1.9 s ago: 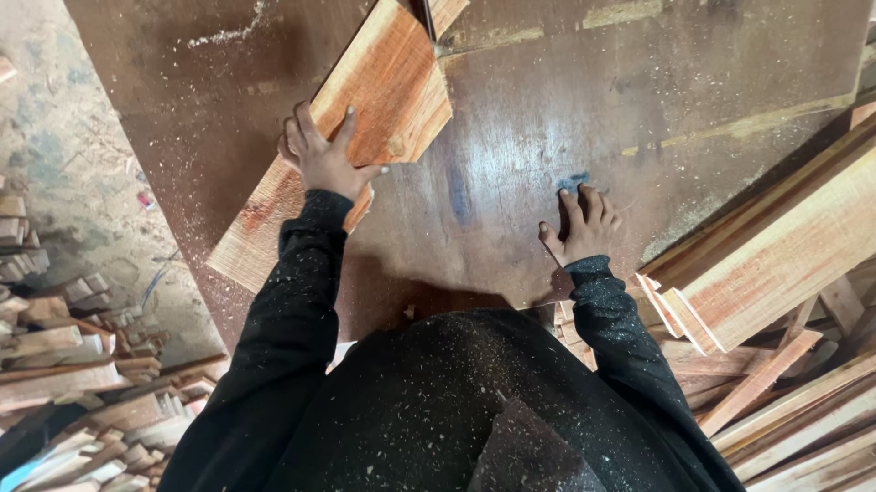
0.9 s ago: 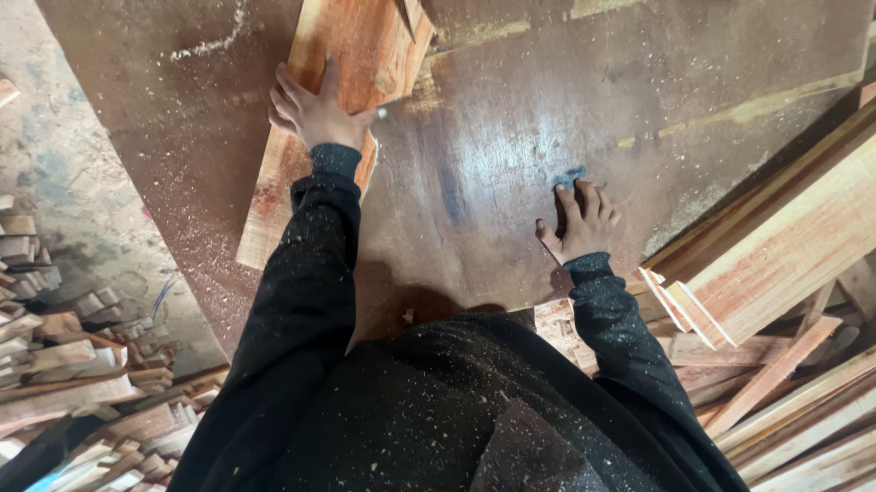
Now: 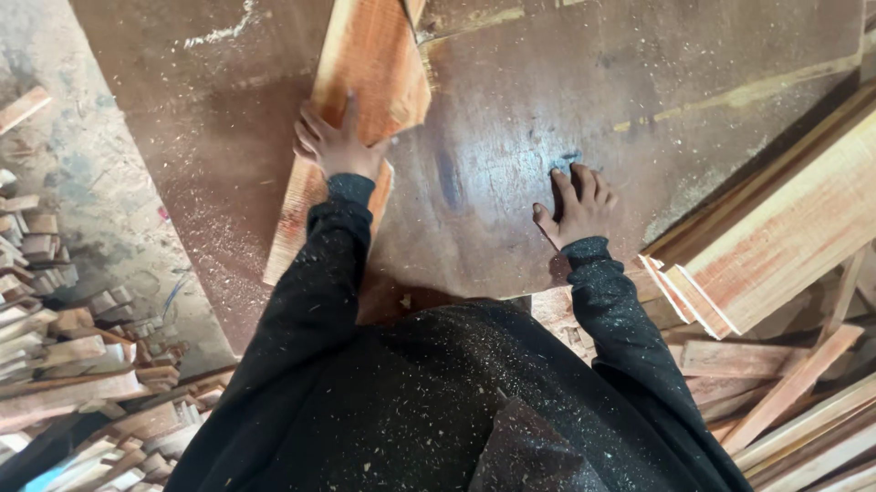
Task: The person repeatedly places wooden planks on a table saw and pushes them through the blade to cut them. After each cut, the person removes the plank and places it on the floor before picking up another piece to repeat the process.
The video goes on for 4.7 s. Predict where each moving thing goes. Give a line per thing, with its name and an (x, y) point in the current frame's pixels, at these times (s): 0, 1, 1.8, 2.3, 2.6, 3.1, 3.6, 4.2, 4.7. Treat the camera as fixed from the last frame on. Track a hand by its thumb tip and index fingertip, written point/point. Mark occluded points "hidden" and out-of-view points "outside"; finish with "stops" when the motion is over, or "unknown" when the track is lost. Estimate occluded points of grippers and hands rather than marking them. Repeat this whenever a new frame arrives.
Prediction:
orange plank with scalloped edge: (359, 98) (371, 99) (359, 50) (384, 99) (385, 102) (386, 94) (387, 53) (383, 64) (387, 97)
left hand: (392, 134)/(347, 84) (410, 122)/(353, 76) (394, 62)/(341, 13) (412, 135)/(367, 93) (417, 128)/(367, 90) (421, 108)/(367, 70) (390, 67)/(362, 33) (393, 81)/(363, 46) (404, 115)/(374, 83)
right hand: (536, 205)/(558, 172) (533, 212)/(555, 182) (536, 211)/(558, 181) (537, 212)/(559, 181) (537, 211)/(558, 181) (419, 300)/(423, 244) (435, 259)/(427, 199) (434, 269)/(429, 214) (450, 291)/(443, 240)

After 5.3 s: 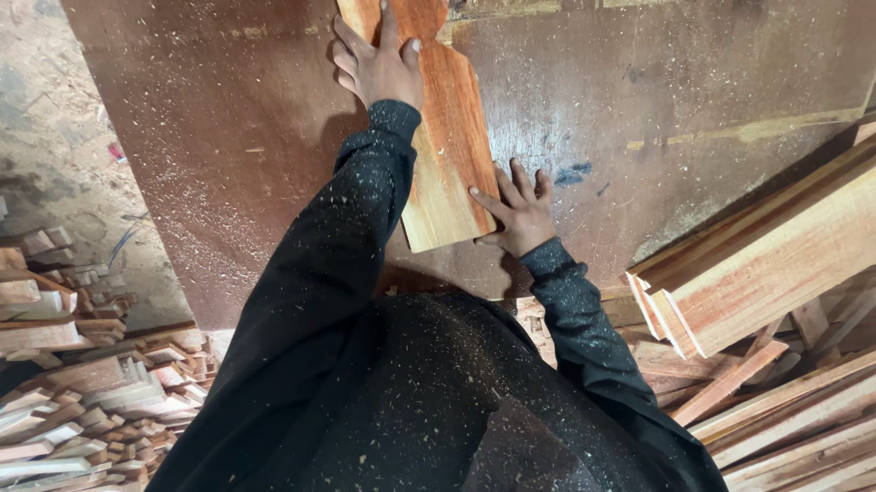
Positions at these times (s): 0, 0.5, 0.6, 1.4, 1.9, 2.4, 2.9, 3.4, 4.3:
orange plank with scalloped edge: (405, 33) outside (395, 8) (401, 56) (398, 52) (397, 46) (402, 21) (427, 74) outside
left hand: (411, 39)/outside outside (406, 9)/outside (416, 75)/(391, 39) (414, 64)/(389, 27) (410, 55)/(384, 20) (412, 29)/outside (459, 186)/(403, 156) (401, 117)/(377, 102)
right hand: (482, 246)/(472, 189) (480, 219)/(471, 158) (481, 232)/(473, 173) (484, 264)/(477, 218) (497, 254)/(485, 203) (500, 243)/(486, 194) (500, 230)/(490, 178) (544, 201)/(549, 164) outside

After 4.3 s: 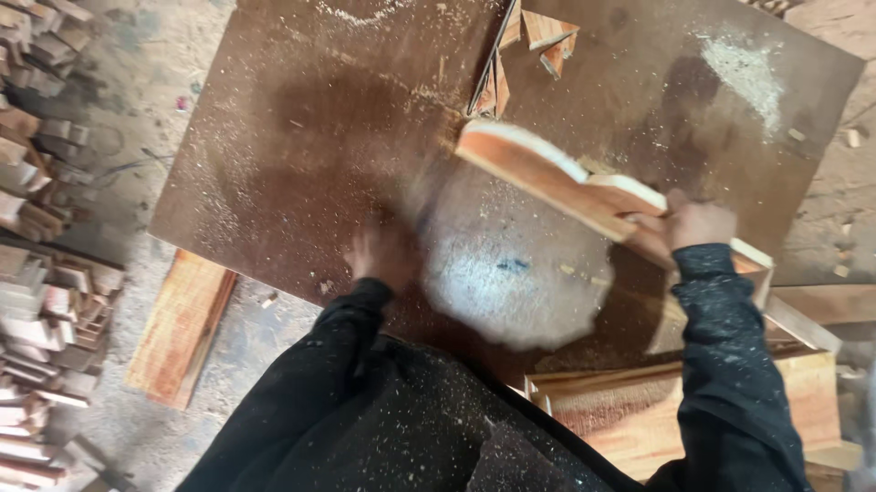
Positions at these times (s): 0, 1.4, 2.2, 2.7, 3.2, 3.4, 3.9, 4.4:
orange plank with scalloped edge: (602, 202) (627, 198) (569, 274) (430, 253) (482, 274) (486, 275) (471, 258) (486, 255)
left hand: (414, 250)/(401, 232) (408, 242)/(398, 204) (304, 484)/(301, 486) outside outside outside outside outside
right hand: (629, 220)/(673, 211) (654, 225)/(697, 236) (613, 304)/(653, 278) (494, 286)/(511, 262) (520, 307)/(545, 288) (525, 311)/(542, 293) (505, 298)/(517, 282) (481, 277)/(509, 264)

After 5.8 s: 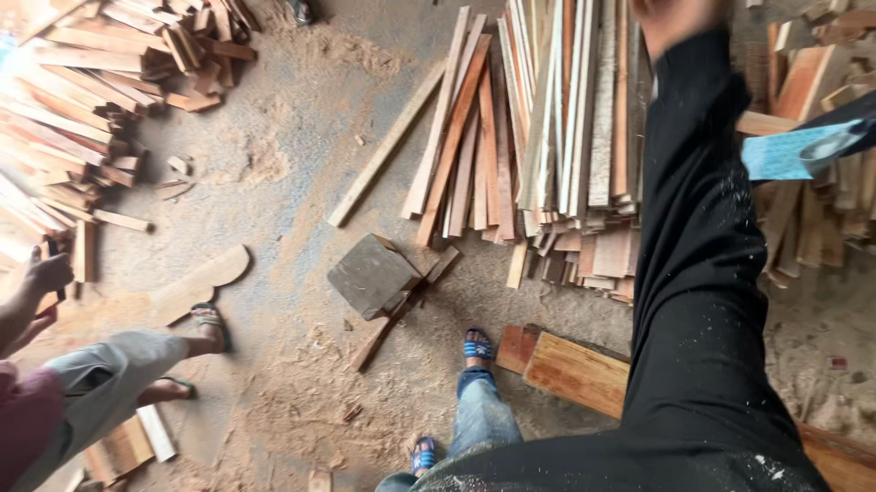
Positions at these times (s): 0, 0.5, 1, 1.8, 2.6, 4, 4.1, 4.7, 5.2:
right hand: (584, 174)/(592, 181) (455, 448)/(456, 424) outside outside outside outside outside outside outside

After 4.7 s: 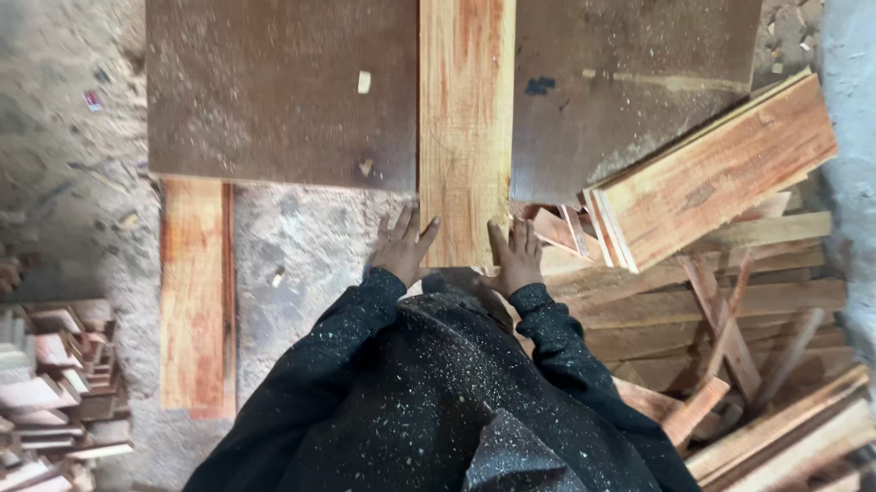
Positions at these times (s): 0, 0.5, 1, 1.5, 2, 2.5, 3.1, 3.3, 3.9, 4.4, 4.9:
pale rectangular plank with reddish streaks: (467, 109) (470, 68) (468, 26) (468, 18) outside outside (478, 9) (481, 69) (495, 48) (479, 6) (498, 81)
left hand: (435, 273)/(437, 215) (436, 234)/(427, 171) (435, 194)/(426, 130) (434, 182)/(424, 141) (435, 144)/(424, 104) (431, 94)/(422, 50) (425, 161)/(422, 123) (423, 233)/(423, 197) (424, 131)/(397, 69) (393, 64)/outside (432, 203)/(411, 162)
right hand: (479, 278)/(499, 219) (483, 236)/(498, 171) (477, 196)/(495, 130) (475, 186)/(495, 119) (473, 150)/(494, 83) (474, 105)/(492, 35) (473, 164)/(497, 102) (479, 242)/(500, 179) (468, 127)/(485, 66) (448, 76)/(464, 18) (472, 135)/(483, 101)

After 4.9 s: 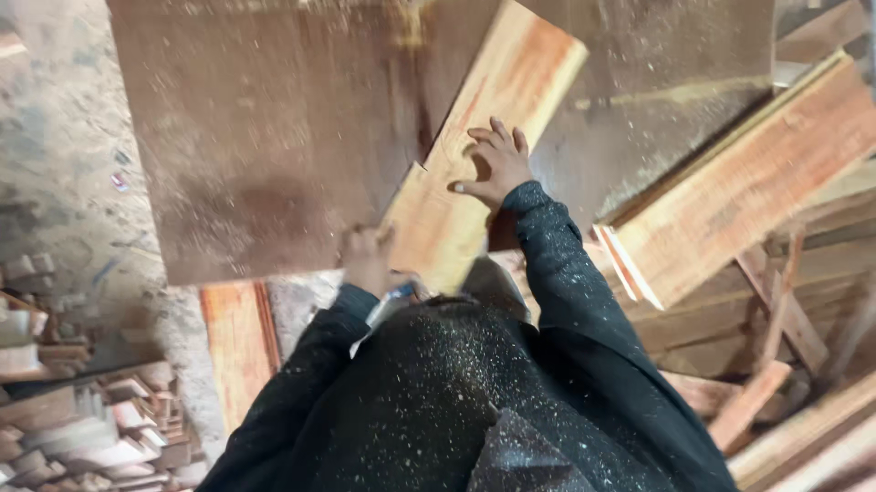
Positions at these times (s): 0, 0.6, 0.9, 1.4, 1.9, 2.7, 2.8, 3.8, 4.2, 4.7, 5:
pale rectangular plank with reddish streaks: (479, 153) (488, 70) (477, 28) (469, 31) (471, 33) (464, 37) (464, 44) (454, 39) (453, 31) (463, 59) (482, 145)
left hand: (422, 275)/(395, 225) (476, 211)/(452, 141) (453, 185)/(430, 108) (444, 188)/(421, 125) (439, 185)/(415, 122) (391, 185)/(386, 114) (386, 185)/(383, 111) (389, 155)/(328, 99) (383, 137)/(324, 83) (409, 171)/(372, 87) (388, 231)/(381, 151)
right hand: (457, 198)/(467, 153) (500, 214)/(513, 155) (487, 179)/(498, 118) (487, 187)/(490, 135) (476, 184)/(483, 136) (441, 195)/(450, 153) (437, 197)/(446, 156) (459, 124)/(452, 48) (455, 109)/(453, 35) (462, 136)/(458, 62) (499, 197)/(508, 148)

